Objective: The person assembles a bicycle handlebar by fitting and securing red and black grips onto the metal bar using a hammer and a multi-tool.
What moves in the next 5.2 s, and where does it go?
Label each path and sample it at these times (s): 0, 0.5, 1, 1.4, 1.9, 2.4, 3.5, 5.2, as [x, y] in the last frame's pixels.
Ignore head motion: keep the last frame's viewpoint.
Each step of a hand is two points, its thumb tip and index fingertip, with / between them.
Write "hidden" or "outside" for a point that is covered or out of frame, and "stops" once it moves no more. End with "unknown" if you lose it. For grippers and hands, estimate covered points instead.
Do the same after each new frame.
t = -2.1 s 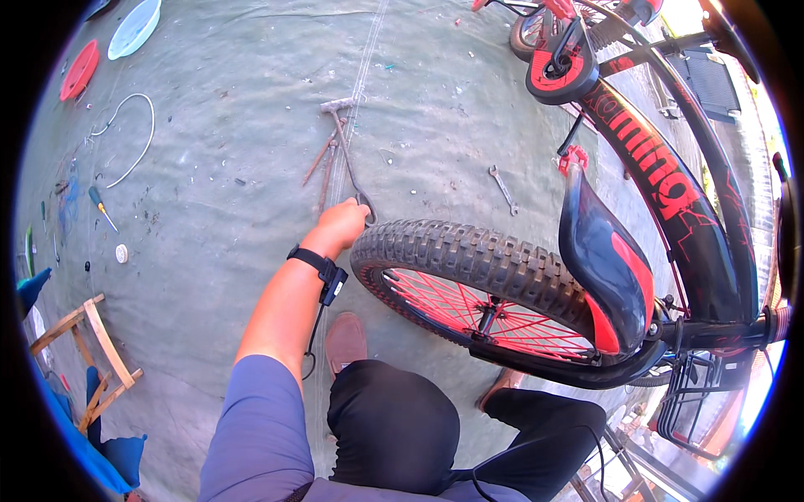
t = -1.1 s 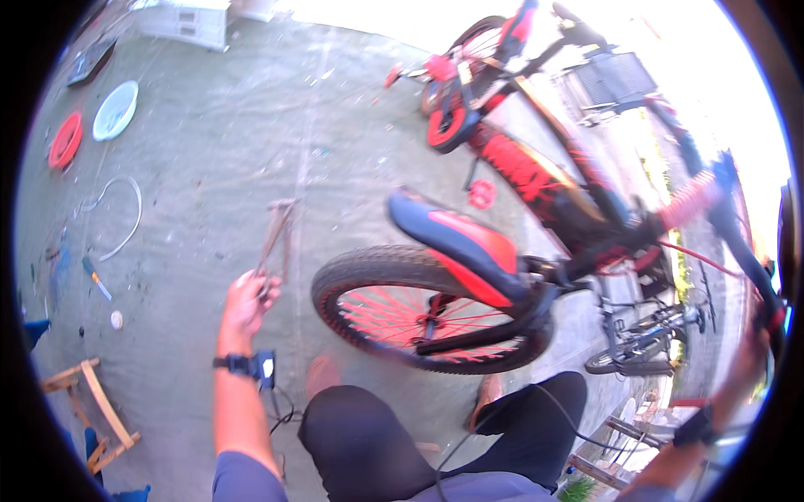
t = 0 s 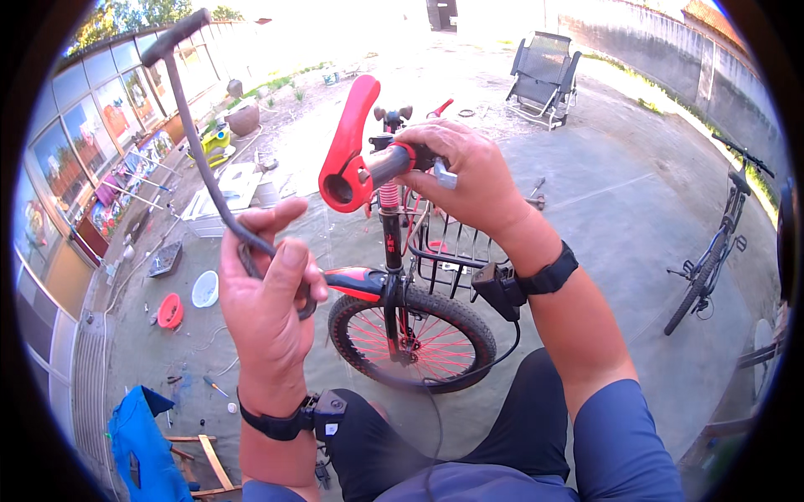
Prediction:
hammer with bent metal handle: [191, 132] [221, 64] [215, 54] [215, 45] [212, 47] [221, 43] [277, 90] [366, 187]
black and red child's bicycle: [393, 245] [420, 234] [429, 221] [434, 215] [437, 218] [443, 222] [415, 143] [390, 169]
black handlebar grip with red horn end: [362, 173] [330, 184] [322, 195] [323, 198] [320, 201] [319, 202] [343, 241] [386, 249]
left hand: [287, 241]/[268, 215] [347, 190]/[304, 166] [341, 194]/[295, 169] [344, 198]/[296, 168] [335, 203]/[286, 170] [338, 205]/[283, 179] [287, 210]/[305, 187] [383, 252]/[363, 259]
right hand: [404, 177]/[403, 142] [398, 175]/[393, 141] [408, 178]/[393, 147] [404, 178]/[391, 150] [395, 179]/[396, 146] [409, 179]/[392, 149] [450, 207]/[402, 155] [421, 192]/[403, 213]

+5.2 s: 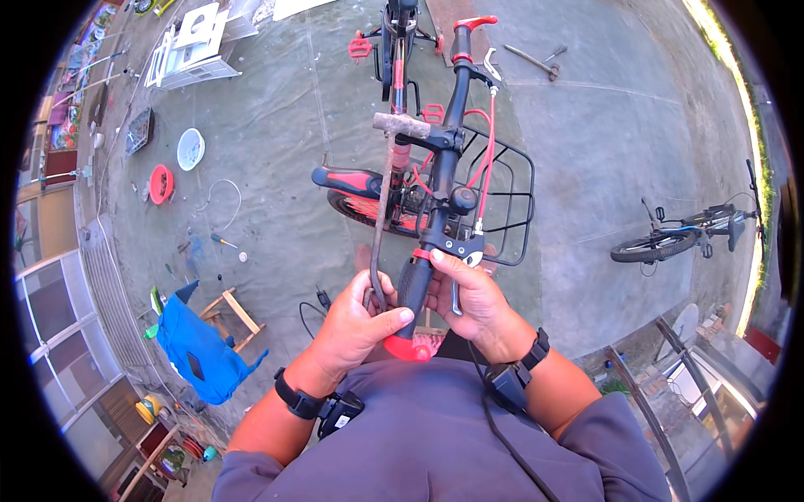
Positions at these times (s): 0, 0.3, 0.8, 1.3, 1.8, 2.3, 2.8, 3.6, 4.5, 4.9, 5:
hammer with bent metal handle: [384, 191] [386, 191] [386, 188] [384, 187] [384, 191] [331, 217] [323, 179] [278, 260] [316, 263] [228, 328] [222, 362]
black and red child's bicycle: [408, 157] [406, 153] [405, 155] [405, 155] [406, 157] [398, 167] [410, 191] [416, 288] [400, 258] [413, 252] [417, 246]
black handlebar grip with red horn end: [408, 311] [411, 310] [412, 310] [411, 313] [411, 312] [408, 311] [411, 315] [403, 335] stops
left hand: [406, 311]/[388, 287] [410, 310]/[393, 289] [415, 309]/[396, 287] [415, 308]/[395, 286] [407, 304]/[393, 288] [322, 309]/[319, 316] [350, 263]/[350, 268] [334, 287]/[343, 285] [367, 300]/[370, 294] [356, 297]/[330, 289] [369, 298]/[327, 287]
right hand: [437, 250]/[419, 249] [444, 247]/[417, 250] [442, 248]/[427, 250] [437, 255]/[424, 258] [440, 256]/[413, 256] [445, 245]/[413, 243] [476, 247]/[401, 239] [452, 281]/[479, 266] [421, 228]/[419, 215] [408, 227]/[409, 221] [411, 225]/[413, 219]

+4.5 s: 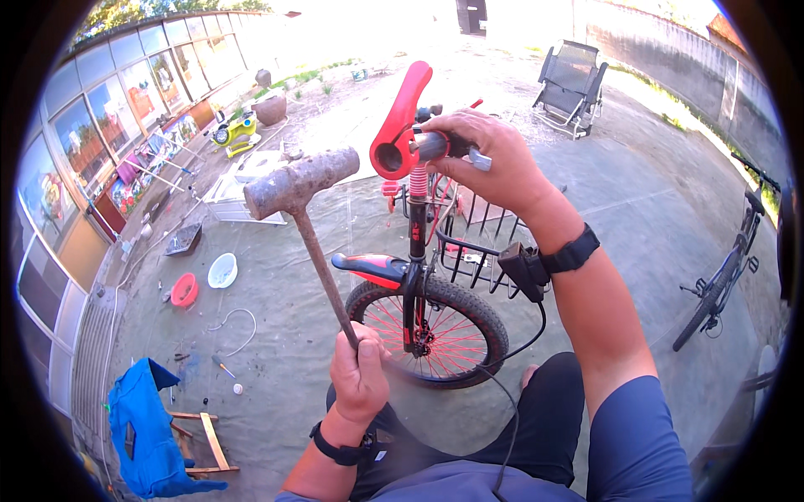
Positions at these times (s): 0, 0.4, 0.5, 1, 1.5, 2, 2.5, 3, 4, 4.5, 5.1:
hammer with bent metal handle: [314, 248] [218, 113] [214, 66] [254, 38] [350, 30] [251, 88] [343, 253] [346, 246] [329, 263] [325, 264] [322, 256]
black and red child's bicycle: [417, 232] [433, 228] [437, 222] [438, 225] [433, 220] [433, 221] [421, 221] stops
left hand: [369, 339]/[375, 343] [353, 244]/[323, 216] [370, 201]/[324, 161] [401, 169]/[363, 122] [409, 180]/[386, 129] [356, 230]/[351, 196] [363, 354]/[381, 356] [369, 350]/[383, 355] [370, 351]/[380, 353] stops

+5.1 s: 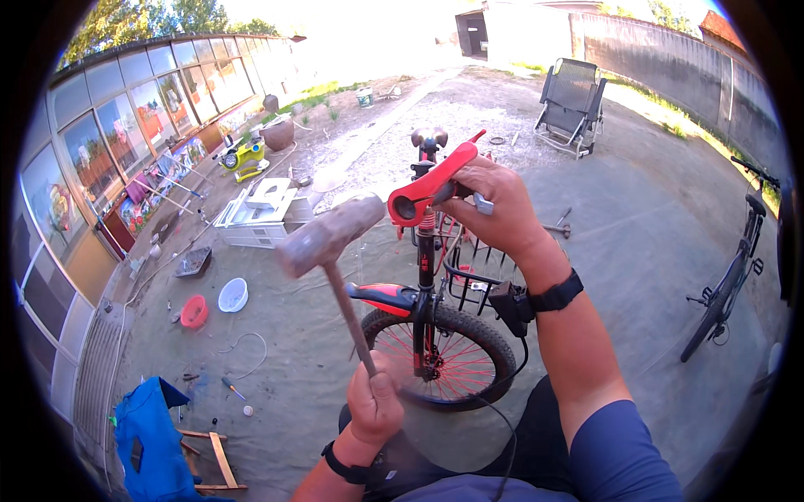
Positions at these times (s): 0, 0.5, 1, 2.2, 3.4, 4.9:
hammer with bent metal handle: [339, 289] [347, 295] [345, 285] [364, 273] [343, 297] [323, 280]

